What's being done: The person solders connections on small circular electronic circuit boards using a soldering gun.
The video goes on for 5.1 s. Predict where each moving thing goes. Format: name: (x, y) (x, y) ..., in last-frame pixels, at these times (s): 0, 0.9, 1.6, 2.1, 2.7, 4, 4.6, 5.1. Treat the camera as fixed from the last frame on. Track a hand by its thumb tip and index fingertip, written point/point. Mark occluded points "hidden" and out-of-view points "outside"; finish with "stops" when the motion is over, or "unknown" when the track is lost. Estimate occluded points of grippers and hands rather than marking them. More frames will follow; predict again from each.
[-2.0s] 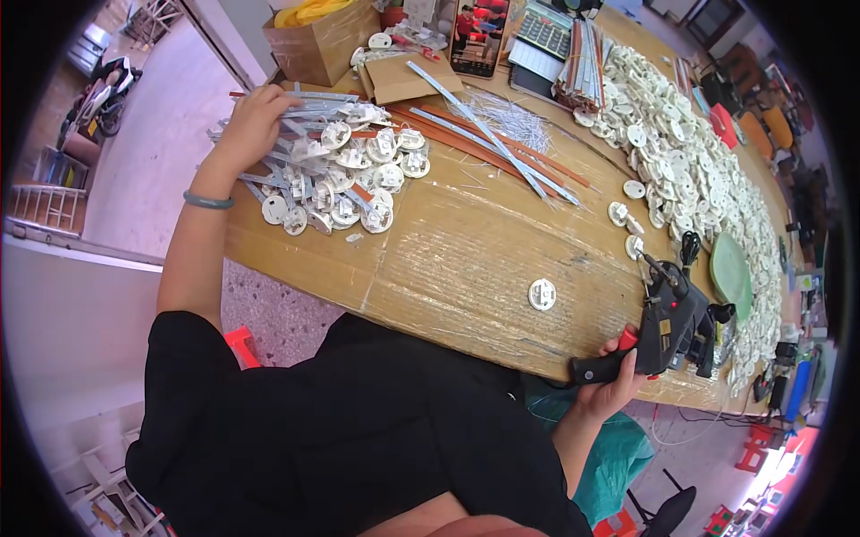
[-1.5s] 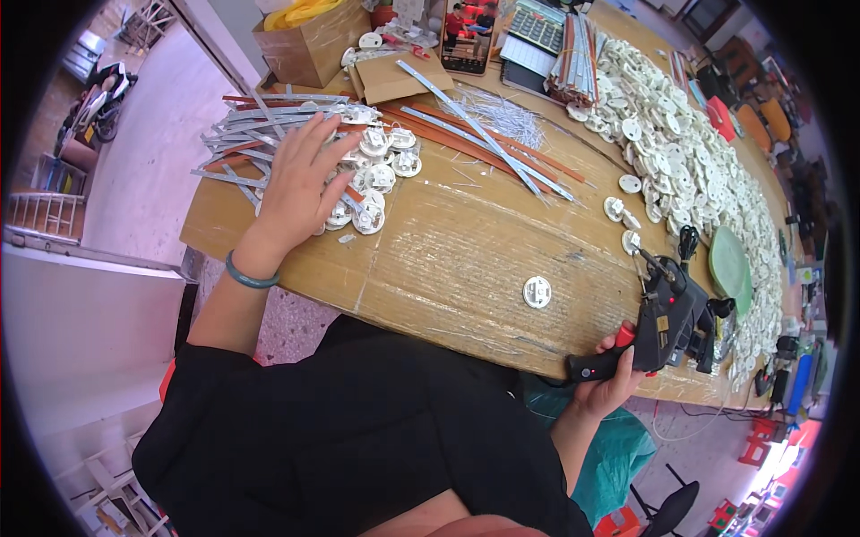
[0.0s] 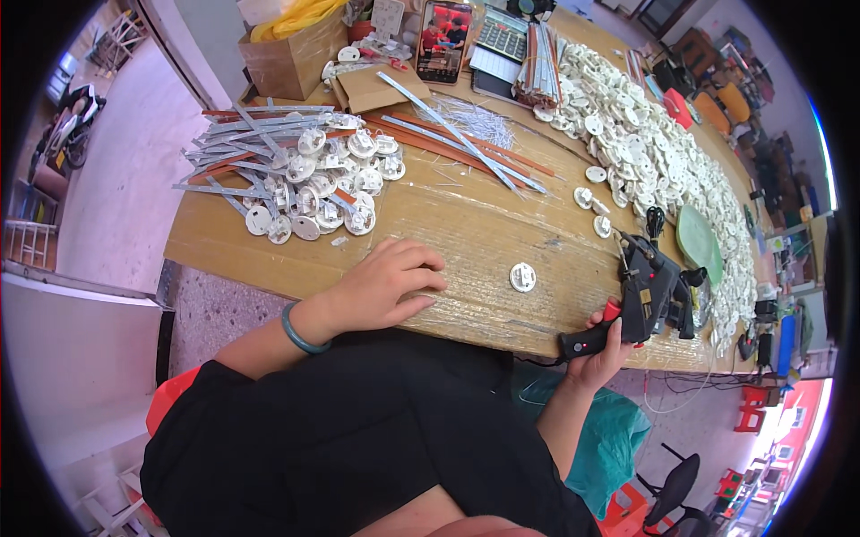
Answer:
white round circuit board: (523, 277) (523, 277) (523, 284) (506, 284) stops
bundle of orange and white strips: (457, 142) (457, 142) (457, 142) (463, 150) (489, 110) (629, 84) (580, 99) (580, 99)
left hand: (428, 305)/(440, 289) (426, 307)/(437, 292) (508, 300)/(534, 279) (430, 142)/(456, 135) (467, 120)/(476, 109) (617, 102)/(589, 79) (546, 108)/(547, 99) (444, 126)/(479, 114)
right hand: (619, 323)/(624, 304) (619, 323)/(627, 305) (617, 309)/(620, 286) (617, 313)/(617, 287) (614, 316)/(618, 291) stops

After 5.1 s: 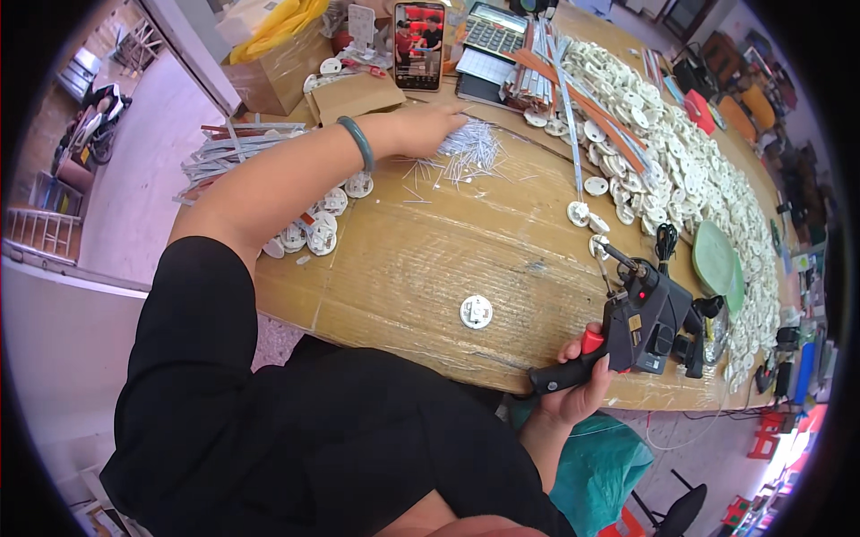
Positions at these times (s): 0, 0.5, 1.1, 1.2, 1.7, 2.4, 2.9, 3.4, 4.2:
left hand: (430, 135)/(469, 121) (477, 173)/(487, 153) (437, 224)/(451, 203) (424, 193)/(437, 167) (438, 179)/(430, 172) (449, 169)/(443, 160) (455, 189)/(454, 181) (435, 281)/(435, 272) (425, 268)/(424, 261)

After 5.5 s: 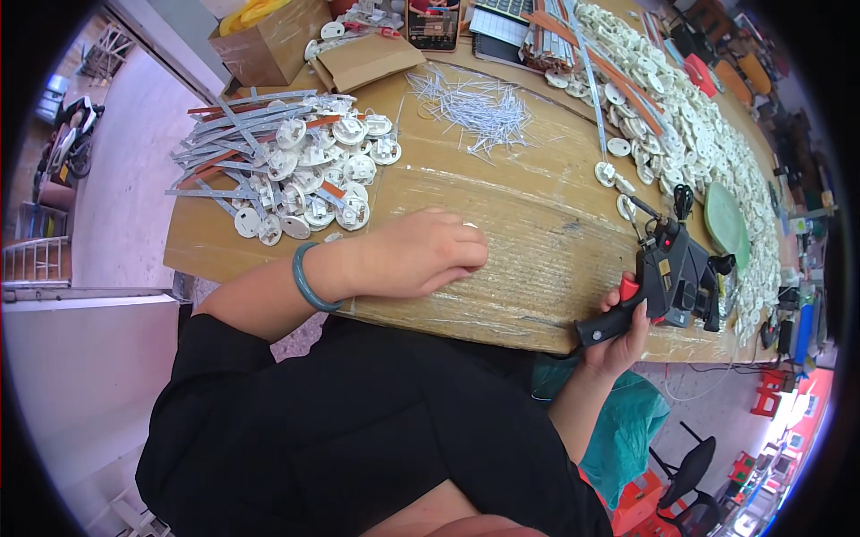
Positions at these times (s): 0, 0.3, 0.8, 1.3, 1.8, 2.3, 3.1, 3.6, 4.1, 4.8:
left hand: (466, 279)/(467, 268) (461, 272)/(459, 262) (457, 278)/(456, 269) (466, 276)/(462, 266) (463, 243)/(461, 233) (466, 241)/(466, 233) (453, 231)/(451, 227) (447, 224)/(449, 218) (454, 216)/(449, 207) (469, 230)/(473, 223)

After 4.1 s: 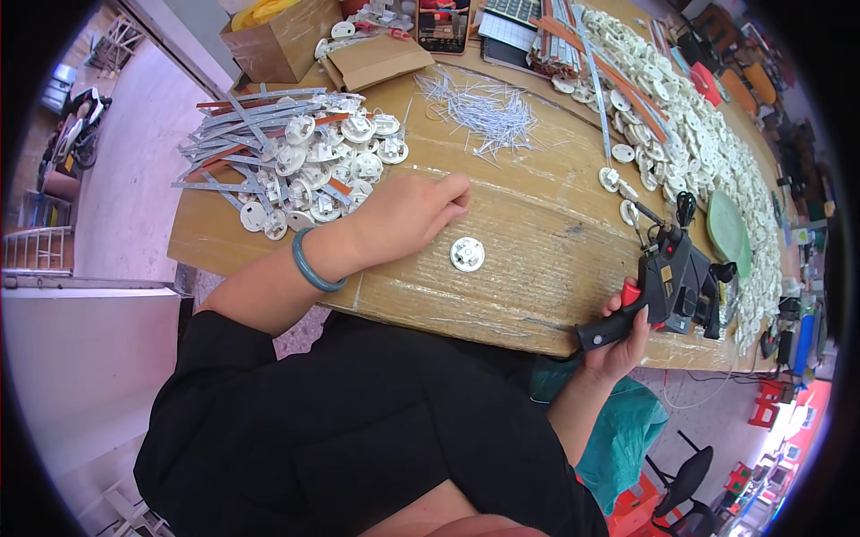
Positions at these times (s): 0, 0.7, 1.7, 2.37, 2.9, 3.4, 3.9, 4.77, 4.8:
black soldering gun with red trigger: (656, 286) (655, 284) (575, 310) (591, 310) (575, 308) (557, 296) (551, 296) stops
short thin white wire: hidden (467, 220) (465, 239) (463, 242) (465, 236) stops
left hand: (457, 216)/(453, 206) (473, 230)/(477, 223) (473, 246)/(466, 242) (474, 248)/(471, 243) (471, 242)/(467, 237) (470, 242)/(465, 235) stops
right hand: (646, 313)/(638, 282) (646, 312)/(639, 281) (549, 349)/(554, 324) (567, 344)/(567, 319) (550, 347)/(552, 322) (529, 336)/(550, 311) (525, 338)/(543, 310) stops

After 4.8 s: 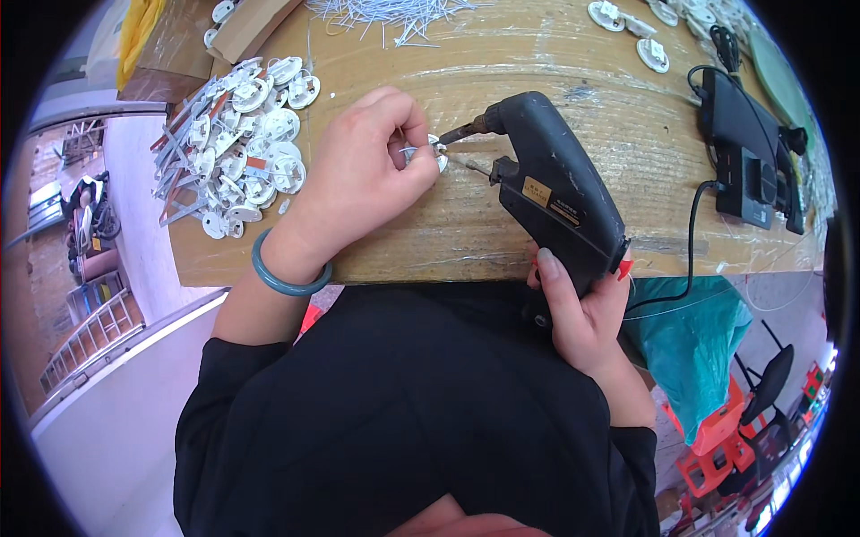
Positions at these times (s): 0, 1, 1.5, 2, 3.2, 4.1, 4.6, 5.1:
black soldering gun with red trigger: (560, 197) (575, 201) (588, 203) (652, 159) (661, 168) (660, 165) hidden hidden
right hand: (536, 267)/(556, 217) (540, 272)/(565, 219) (560, 264)/(576, 223) (631, 217)/(628, 178) (635, 226)/(637, 182) (634, 223)/(636, 184) unknown

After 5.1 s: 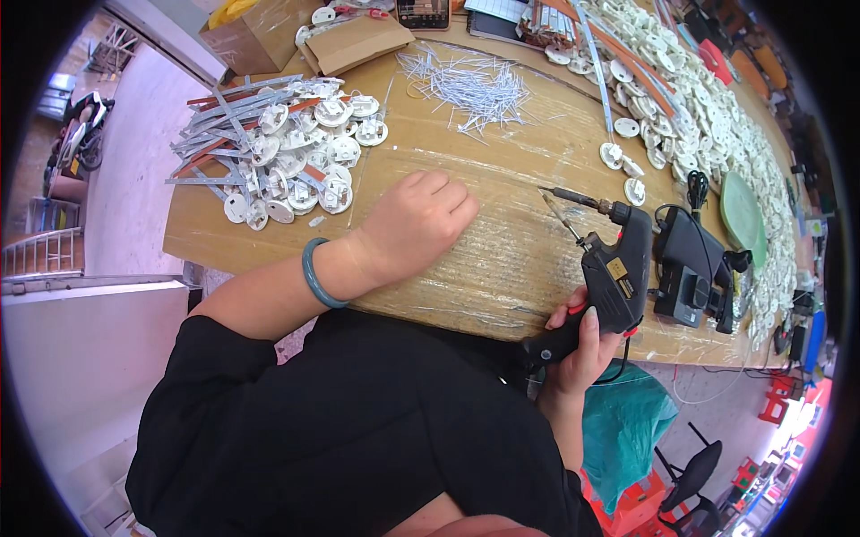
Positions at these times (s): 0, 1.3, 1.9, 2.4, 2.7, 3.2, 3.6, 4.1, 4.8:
black soldering gun with red trigger: hidden (620, 272) (619, 271) (617, 275) (616, 278) (550, 288) (533, 273) stops
left hand: (455, 220)/(465, 207) (450, 217)/(455, 209) (453, 219)/(453, 213) (454, 219)/(450, 215) (452, 220)/(447, 213) (447, 210)/(439, 205) stops

